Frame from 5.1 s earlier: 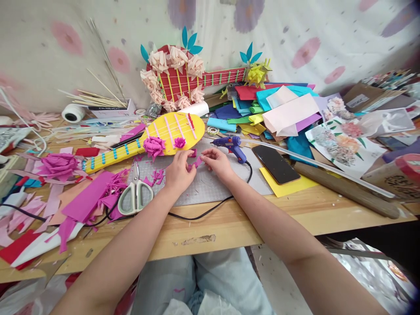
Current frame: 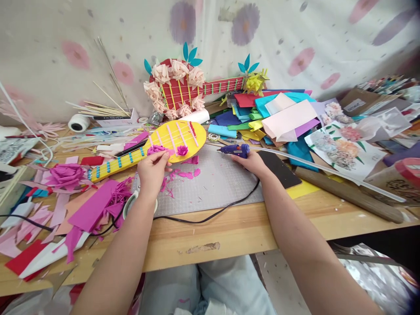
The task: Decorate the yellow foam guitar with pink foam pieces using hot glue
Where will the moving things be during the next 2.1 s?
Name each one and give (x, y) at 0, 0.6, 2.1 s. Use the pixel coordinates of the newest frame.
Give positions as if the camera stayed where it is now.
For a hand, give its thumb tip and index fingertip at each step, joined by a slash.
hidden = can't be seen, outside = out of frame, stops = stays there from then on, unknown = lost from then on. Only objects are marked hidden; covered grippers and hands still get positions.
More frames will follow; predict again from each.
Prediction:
left hand: (169, 153)/(169, 151) (177, 160)/(171, 157) (180, 161)/(172, 154)

